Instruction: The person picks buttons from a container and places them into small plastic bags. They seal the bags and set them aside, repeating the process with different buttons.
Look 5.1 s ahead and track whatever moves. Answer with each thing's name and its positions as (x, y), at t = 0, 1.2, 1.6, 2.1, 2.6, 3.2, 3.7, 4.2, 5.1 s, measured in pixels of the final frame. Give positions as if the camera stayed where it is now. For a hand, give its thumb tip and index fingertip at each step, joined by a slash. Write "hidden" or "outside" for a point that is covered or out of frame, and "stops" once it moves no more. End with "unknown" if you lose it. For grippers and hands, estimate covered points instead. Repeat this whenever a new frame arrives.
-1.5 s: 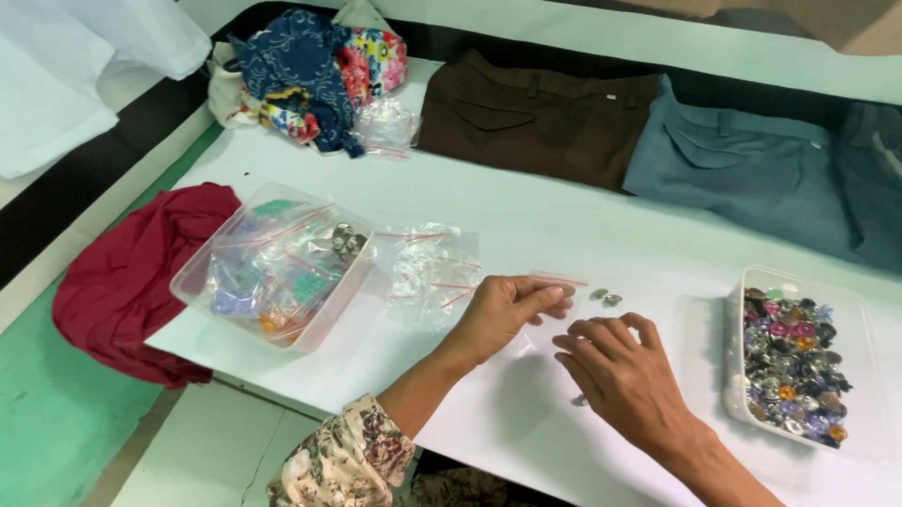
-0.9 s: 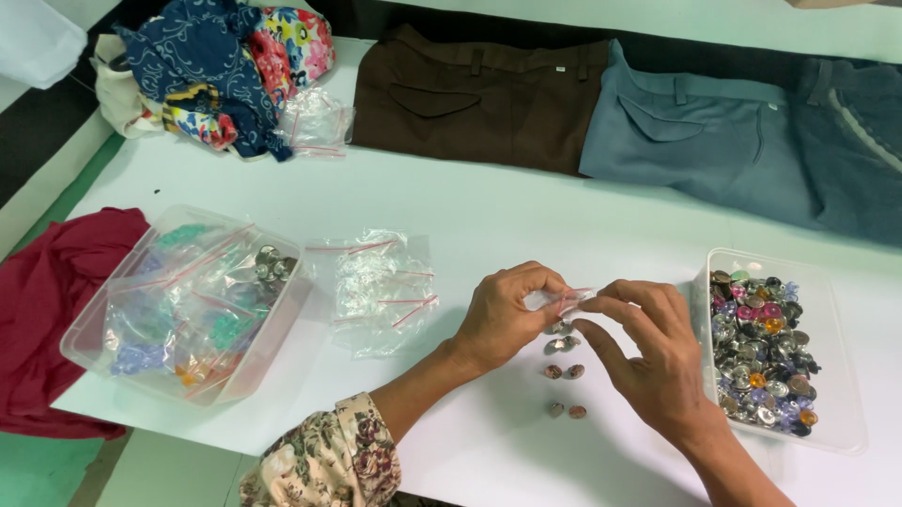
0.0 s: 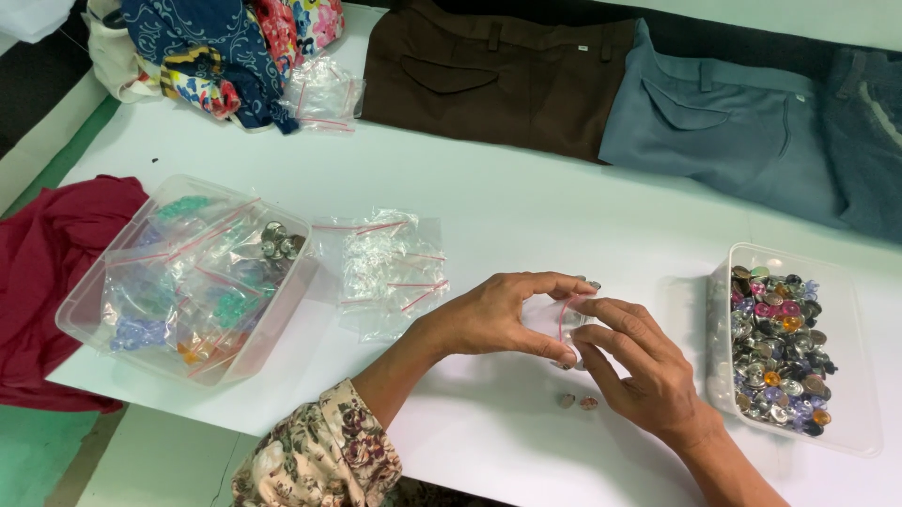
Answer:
small clear zip bag: (552, 320) (547, 303) (544, 303) (547, 306) (547, 306) (544, 308) (543, 310) (535, 299) (541, 305)
pair of silver buttons: (575, 332) (575, 332) (575, 332) (575, 332) (575, 332) (575, 332) (575, 332) (570, 324) (576, 311)
left hand: (571, 360)/(593, 292) (564, 343)/(575, 285) (564, 343)/(573, 285) (564, 347)/(574, 288) (563, 346)/(575, 286) (561, 350)/(572, 291) (557, 352)/(569, 292) (552, 340)/(562, 279) (553, 347)/(564, 287)
right hand: (580, 340)/(581, 336) (590, 287)/(584, 278) (603, 295)/(599, 285) (601, 306)/(594, 297) (583, 319)/(576, 302) (590, 310)/(584, 297) (583, 315)/(576, 301) (579, 336)/(574, 318) (582, 319)/(581, 308)

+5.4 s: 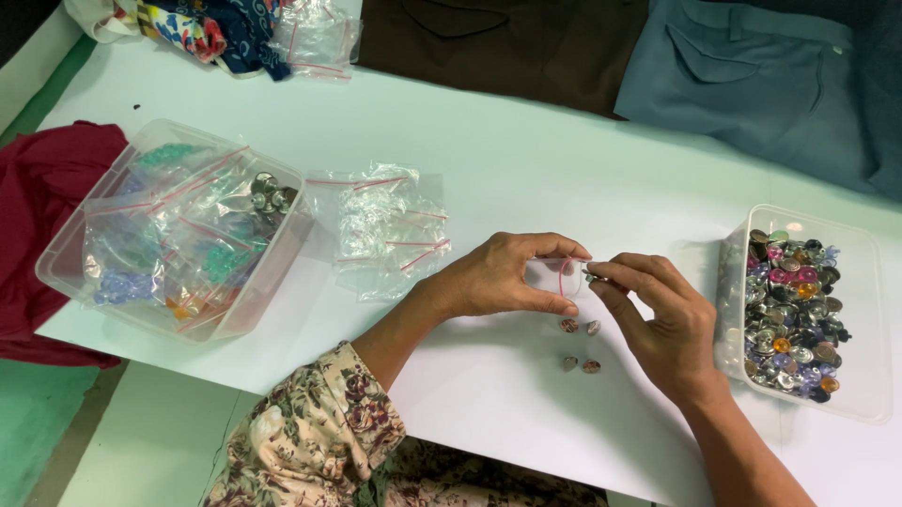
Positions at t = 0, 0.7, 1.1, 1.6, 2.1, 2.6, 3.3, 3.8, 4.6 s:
pair of copper-toned metal buttons: (581, 327) (581, 327) (581, 327) (581, 327) (587, 313) (594, 299) hidden hidden hidden
left hand: (573, 321)/(587, 258) (569, 314)/(583, 252) (563, 313)/(575, 252) (567, 305)/(580, 253) (564, 301)/(578, 252) (573, 324)/(590, 270) (569, 324)/(586, 269) (569, 329)/(586, 272) (567, 300)/(597, 268)
right hand: (597, 281)/(595, 265) (587, 281)/(581, 265) (609, 266)/(607, 256) (602, 302)/(598, 276) (556, 329)/(547, 325) (598, 302)/(597, 292) (592, 364)/(580, 333) (562, 377)/(551, 369) (627, 265)/(626, 246)

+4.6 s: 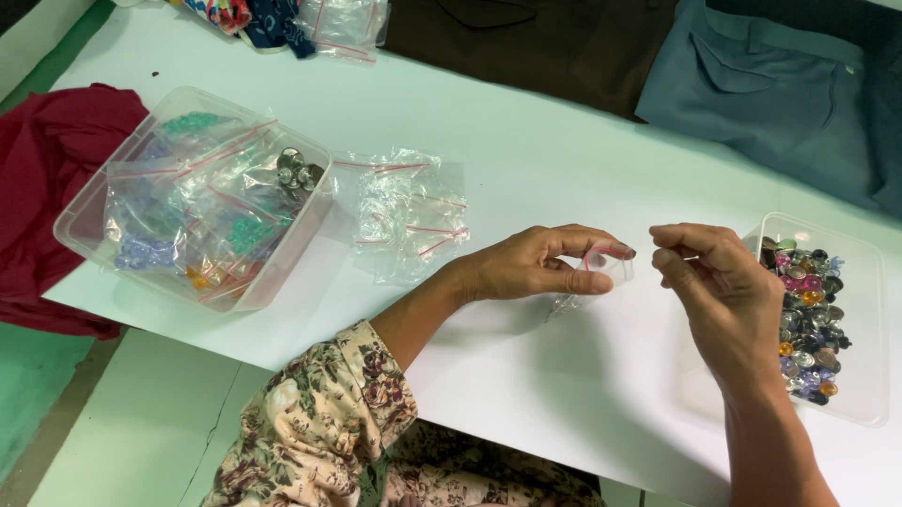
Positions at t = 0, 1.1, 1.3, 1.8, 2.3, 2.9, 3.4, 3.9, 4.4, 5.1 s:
small clear zip bag: (589, 275) (619, 245) (622, 251) (631, 248) (628, 244) (622, 255) (629, 250) (631, 246) (627, 256) (621, 264)
left hand: (605, 285)/(631, 257) (591, 283)/(599, 266) (597, 286)/(604, 263) (602, 295)/(604, 270) (590, 291)/(584, 280) (609, 282)/(601, 272) (608, 269)/(606, 263) (607, 261)/(604, 261) (611, 264)/(610, 249) (608, 269)/(603, 265)
right hand: (661, 256)/(661, 237) (608, 279)/(619, 261) (607, 280)/(617, 268) (636, 262)/(630, 265) (626, 262)/(619, 280) (616, 272)/(623, 269) (615, 271)/(620, 271) (623, 265)/(625, 254) (619, 275)/(620, 269) (609, 282)/(617, 273)

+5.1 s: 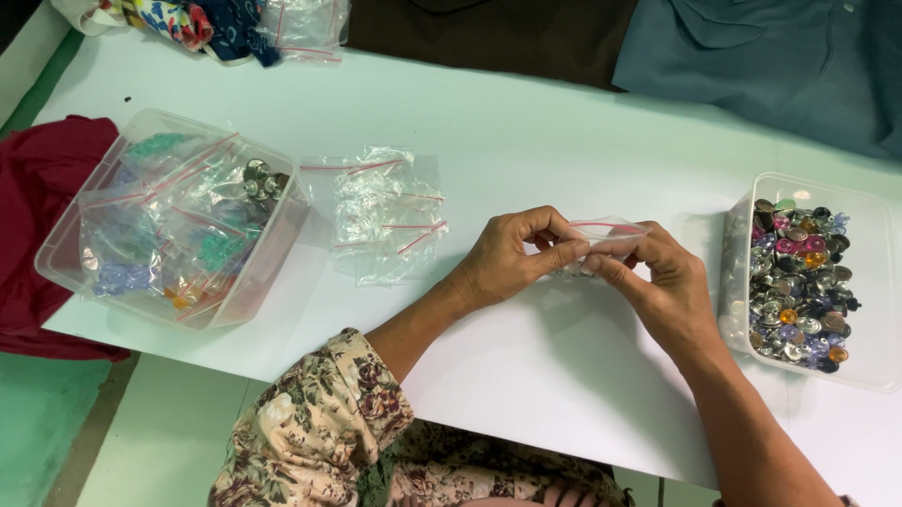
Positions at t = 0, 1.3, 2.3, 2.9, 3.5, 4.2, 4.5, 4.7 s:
small clear zip bag: (598, 245) (587, 259) (189, 210) (91, 215) stops
left hand: (583, 251)/(580, 247) (577, 247)/(571, 245) (177, 177)/(176, 163) (192, 267)/(182, 246) (461, 282)/(469, 264) (681, 328)/(671, 329) (718, 274)/(714, 279) (719, 299)/(715, 262)
right hand: (588, 264)/(596, 255) (615, 245)/(617, 247) (249, 151)/(232, 136) (233, 209)/(213, 209) (484, 275)/(464, 248) (777, 345)/(736, 344) (821, 289)/(789, 267) (794, 304)/(760, 267)

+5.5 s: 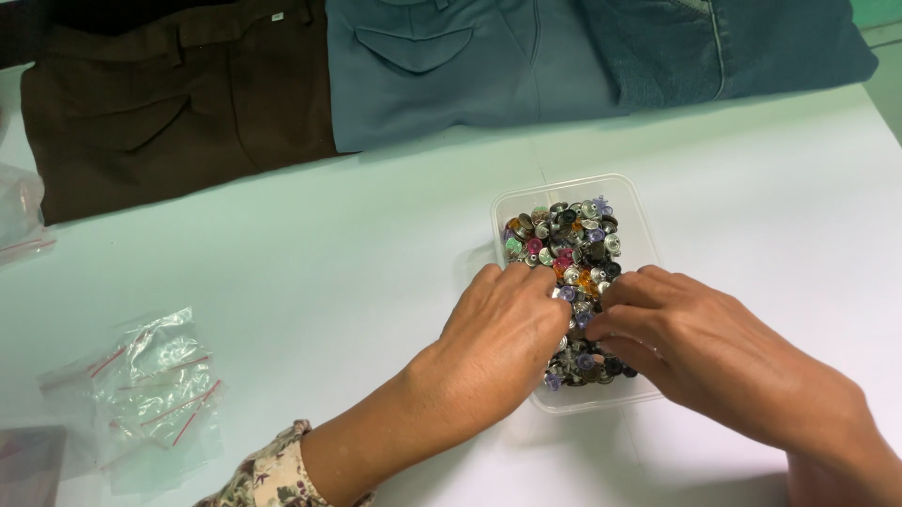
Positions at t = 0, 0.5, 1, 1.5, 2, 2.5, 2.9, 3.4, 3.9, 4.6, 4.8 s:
round metal button: hidden hidden hidden hidden (469, 312) (380, 307) (378, 312) stops
round metal button: hidden hidden hidden hidden (495, 308) (388, 311) (389, 314) stops
left hand: (521, 331)/(535, 347) (549, 323)/(532, 341) (533, 321)/(525, 345) (552, 318)/(526, 334) (464, 309)/(459, 310) (366, 306)/(367, 308) (383, 302)/(388, 287) (542, 269)/(554, 271) (537, 268)/(544, 268) (553, 253)/(540, 263) (552, 251)/(545, 252)
right hand: (599, 347)/(589, 341) (614, 308)/(605, 331) (638, 294)/(604, 294) (598, 296)/(610, 319) (519, 302)/(520, 286) (410, 303)/(413, 298) (434, 301)/(436, 288) (608, 274)/(596, 266) (602, 277)/(600, 268) (595, 265)/(592, 252) (590, 273)/(585, 274)

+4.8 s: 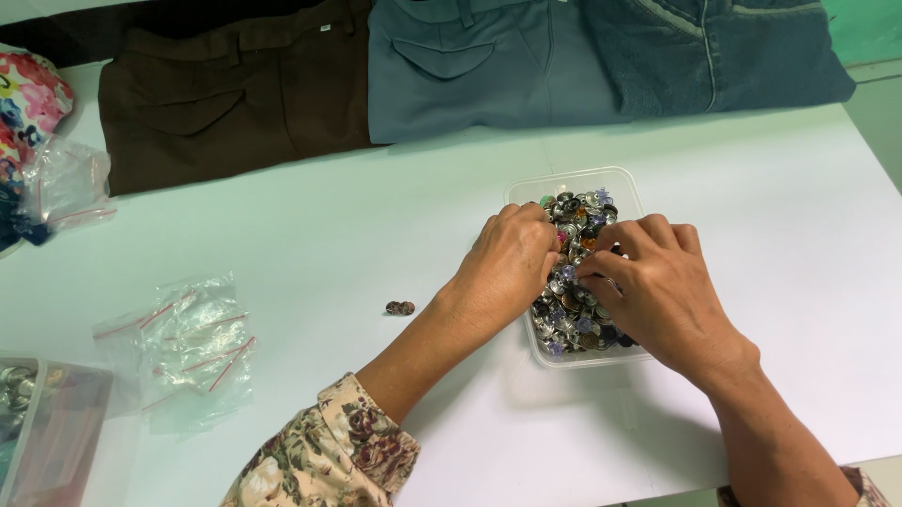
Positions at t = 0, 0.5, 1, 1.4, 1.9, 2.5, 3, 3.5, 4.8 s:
round metal button: hidden hidden (558, 273) (445, 307) (408, 322) (401, 327) (396, 331) stops
round metal button: hidden hidden (563, 280) (468, 305) (420, 323) (416, 326) stops
left hand: (556, 255)/(550, 255) (552, 260)/(544, 260) (553, 269)/(545, 274) (437, 308)/(426, 313) (394, 322)/(393, 319) (433, 312)/(432, 298) (566, 248)/(586, 243) (555, 248)/(571, 240) (494, 291)/(487, 292)
right hand: (591, 275)/(586, 275) (576, 279)/(586, 276) (572, 283)/(573, 273) (475, 305)/(482, 295) (435, 320)/(432, 315) (464, 319)/(457, 307) (623, 276)/(624, 264) (613, 261)/(612, 249) (554, 289)/(542, 282)

